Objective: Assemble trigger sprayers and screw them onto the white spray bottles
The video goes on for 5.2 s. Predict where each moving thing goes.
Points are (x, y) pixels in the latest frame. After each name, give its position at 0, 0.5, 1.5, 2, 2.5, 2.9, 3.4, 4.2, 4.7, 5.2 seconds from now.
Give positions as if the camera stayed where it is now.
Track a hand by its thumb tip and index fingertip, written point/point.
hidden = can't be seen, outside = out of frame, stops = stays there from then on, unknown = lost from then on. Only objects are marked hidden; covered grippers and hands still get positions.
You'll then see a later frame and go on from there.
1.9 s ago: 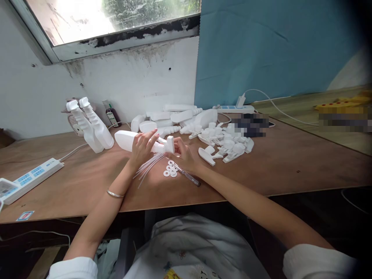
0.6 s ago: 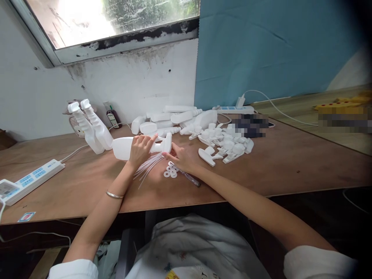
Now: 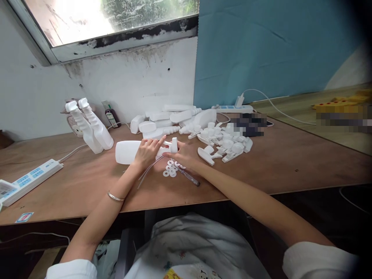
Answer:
white spray bottle with trigger head: (138, 151) (138, 150) (140, 151) (114, 134) (115, 130) (116, 127) (111, 127) (111, 127) (107, 128) (108, 128)
left hand: (158, 149)/(164, 136) (160, 148)/(165, 135) (154, 148)/(163, 135) (119, 129)/(109, 121) (126, 140)/(110, 132) (124, 146)/(113, 146) (120, 146)/(115, 150) (120, 144)/(111, 145) (120, 147)/(104, 148) (147, 146)/(143, 144)
right hand: (163, 154)/(166, 148) (164, 148)/(167, 148) (165, 148)/(169, 145) (165, 148)/(164, 146) (163, 154)/(164, 149) (163, 155)/(164, 149) (163, 155)/(164, 150) (162, 156)/(163, 150) (174, 146)/(172, 143) (194, 149)/(195, 144)

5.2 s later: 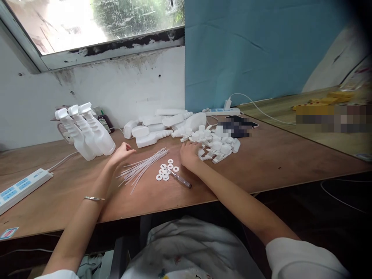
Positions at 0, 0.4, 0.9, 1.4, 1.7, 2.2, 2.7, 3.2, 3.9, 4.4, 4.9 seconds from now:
white trigger sprayer head: (203, 155) (203, 155) (191, 151) (168, 152) (164, 153) (158, 159) stops
small white ring washer: hidden hidden (162, 165) (159, 162) (159, 154) (159, 152) (159, 154) (159, 154) hidden hidden hidden
left hand: (139, 151)/(136, 149) (160, 166)/(161, 161) (164, 168)/(163, 164) (162, 163)/(160, 162) (162, 155)/(159, 156) (160, 151)/(157, 154) (161, 154)/(155, 153) (163, 157)/(159, 153) (161, 156)/(158, 155) (162, 158)/(159, 157) (162, 160)/(159, 159)
right hand: (186, 152)/(187, 147) (178, 157)/(175, 149) (178, 157)/(177, 149) (167, 158)/(170, 147) (166, 159)/(170, 145) (163, 159)/(161, 153) (164, 159)/(161, 153) (160, 159)/(160, 153) stops

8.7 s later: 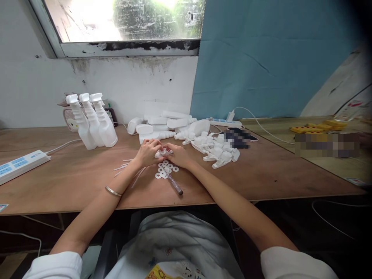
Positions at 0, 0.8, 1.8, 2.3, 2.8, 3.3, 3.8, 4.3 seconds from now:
thin white dip tube: hidden hidden hidden hidden hidden (142, 165) (141, 127) (138, 127)
left hand: (164, 157)/(162, 151) (165, 160)/(160, 155) (164, 159)/(160, 156) (165, 160)/(162, 154) (164, 155)/(162, 148) (153, 161)/(147, 162) (143, 131)/(144, 133) (141, 128)/(142, 131)

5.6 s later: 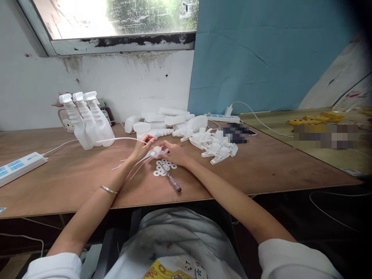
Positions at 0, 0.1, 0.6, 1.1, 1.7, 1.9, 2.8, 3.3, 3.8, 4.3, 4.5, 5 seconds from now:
white trigger sprayer head: (158, 152) (158, 152) (158, 152) (158, 152) (158, 152) (158, 152) (159, 152) (159, 153) (159, 152) (156, 145) (152, 140) (147, 139)
thin white dip tube: (127, 138) (128, 136) (125, 138) (135, 127) (144, 120) (144, 120) (147, 121) (143, 122) (147, 116) (149, 106) (141, 101) (164, 106)
left hand: (155, 139)/(154, 141) (155, 140)/(154, 142) (160, 145)/(155, 144) (161, 145)/(154, 142) (162, 145)/(160, 145) (162, 145)/(159, 146) (163, 146)/(159, 147) (162, 147)/(158, 147) (162, 147)/(158, 141) (158, 145)/(154, 142) (155, 140)/(147, 138) (151, 138)/(146, 135)
right hand: (160, 157)/(160, 147) (160, 157)/(160, 148) (159, 157)/(160, 148) (159, 156)/(159, 148) (160, 156)/(160, 148) (159, 156)/(160, 148) (159, 156)/(160, 149) (160, 156)/(161, 150) (160, 155)/(160, 147) (180, 131)/(177, 124) (196, 120)/(190, 115) (197, 124)/(190, 121)

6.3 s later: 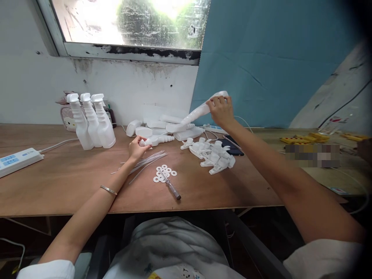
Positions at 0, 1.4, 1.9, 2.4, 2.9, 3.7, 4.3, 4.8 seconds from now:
white trigger sprayer head: (145, 143) (134, 141) (134, 141) (134, 144) (132, 144) (131, 142) (130, 141) (129, 140)
white plastic bottle body: (205, 109) (173, 141) (171, 138) (170, 137) (168, 141) (166, 135) (168, 134) (169, 132)
left hand: (152, 146)/(146, 142) (141, 138)/(138, 137) (142, 138)/(139, 136) (138, 136)/(140, 138) (138, 138)/(138, 137) (137, 137)/(135, 137) stops
right hand: (212, 105)/(207, 103) (184, 143)/(190, 130) (186, 142)/(191, 133) (188, 145)/(189, 131) (181, 146)/(188, 140) (183, 145)/(183, 137) (183, 143)/(185, 139) (190, 136)/(189, 132)

